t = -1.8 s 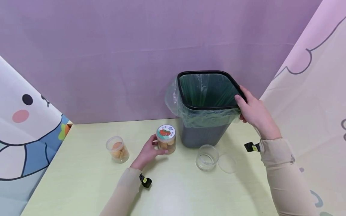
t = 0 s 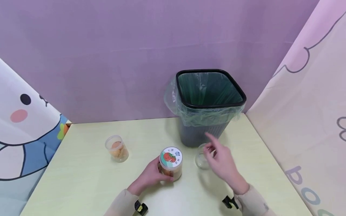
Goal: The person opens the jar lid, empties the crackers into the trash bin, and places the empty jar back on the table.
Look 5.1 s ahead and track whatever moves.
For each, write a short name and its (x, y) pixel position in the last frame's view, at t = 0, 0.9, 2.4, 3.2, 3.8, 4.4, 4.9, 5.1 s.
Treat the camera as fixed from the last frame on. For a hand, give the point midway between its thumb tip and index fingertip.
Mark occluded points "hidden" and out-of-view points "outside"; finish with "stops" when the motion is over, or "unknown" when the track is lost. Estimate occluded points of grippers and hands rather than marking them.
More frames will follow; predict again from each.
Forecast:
clear plastic cracker jar: (171, 167) (172, 174) (175, 166) (180, 170) (176, 163) (179, 171) (175, 165) (174, 164)
round jar lid with picture label: (171, 157) (172, 167) (186, 153) (190, 154) (186, 150) (187, 156) (183, 151) (183, 150)
bunch of golden crackers: (171, 172) hidden (173, 170) (178, 174) (173, 168) (176, 176) (173, 171) (172, 169)
left hand: (171, 167) (174, 181) (172, 172) (178, 179) (173, 170) (178, 181) (173, 173) (172, 172)
right hand: (204, 141) (169, 167) (184, 153) (187, 155) (182, 149) (184, 153) (182, 149) (181, 150)

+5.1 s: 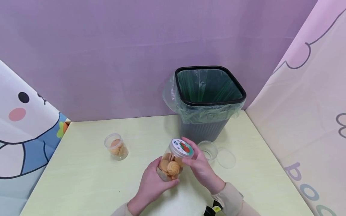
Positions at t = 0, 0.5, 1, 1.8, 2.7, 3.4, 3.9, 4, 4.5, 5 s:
clear plastic cracker jar: (174, 162) (175, 166) (177, 168) (174, 162) (175, 175) (169, 161) (172, 164) (172, 166) (169, 169) (158, 165)
round jar lid with picture label: (182, 148) (183, 151) (184, 153) (181, 147) (183, 158) (174, 145) (181, 149) (181, 150) (186, 150) (190, 151)
bunch of golden crackers: (171, 166) (173, 170) (174, 173) (171, 166) (173, 179) (167, 166) (169, 169) (169, 170) (166, 174) (156, 169)
left hand: (172, 170) (174, 174) (175, 178) (172, 168) (174, 184) (169, 168) (171, 171) (172, 173) (168, 178) (158, 174)
right hand: (180, 148) (180, 149) (183, 150) (180, 147) (182, 155) (181, 147) (178, 148) (178, 149) (182, 149) (186, 150)

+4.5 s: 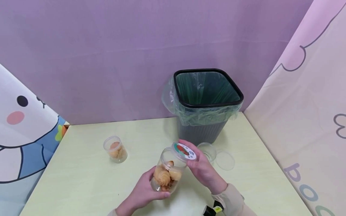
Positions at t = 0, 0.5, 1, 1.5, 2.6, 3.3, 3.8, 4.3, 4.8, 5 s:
clear plastic cracker jar: (168, 171) (157, 167) (154, 163) (156, 165) (158, 164) (154, 161) (154, 162) (153, 163) (151, 160) (150, 159)
round jar lid with picture label: (185, 151) (188, 152) (184, 166) (182, 172) (181, 174) stops
bunch of golden crackers: (165, 176) (155, 171) (152, 168) (154, 169) (156, 168) (153, 166) (153, 167) (152, 167) (149, 164) (149, 163)
left hand: (168, 180) (157, 176) (154, 173) (156, 174) (157, 173) (154, 170) (154, 171) (153, 172) (150, 169) (150, 168)
right hand: (181, 151) (184, 151) (181, 166) (180, 172) (182, 168) (207, 139) (240, 107) (235, 92) (233, 87) (232, 87)

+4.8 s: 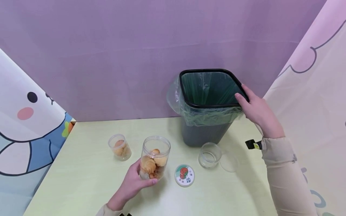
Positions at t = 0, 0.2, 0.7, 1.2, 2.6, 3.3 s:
clear plastic cracker jar: (155, 159) (154, 158) (152, 141) (154, 111) (171, 89) (176, 85)
bunch of golden crackers: (153, 163) (153, 162) (150, 146) (151, 117) (165, 93) (168, 87)
left hand: (154, 168) (154, 167) (151, 150) (150, 121) (162, 97) (163, 90)

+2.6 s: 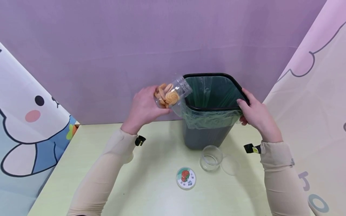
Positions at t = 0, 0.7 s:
left hand: (165, 100) (165, 93)

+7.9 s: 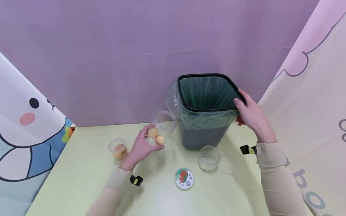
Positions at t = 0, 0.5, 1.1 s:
clear plastic cracker jar: (161, 128) (160, 114) (178, 84)
bunch of golden crackers: (156, 136) (150, 120) hidden
left hand: (157, 135) (154, 120) (166, 74)

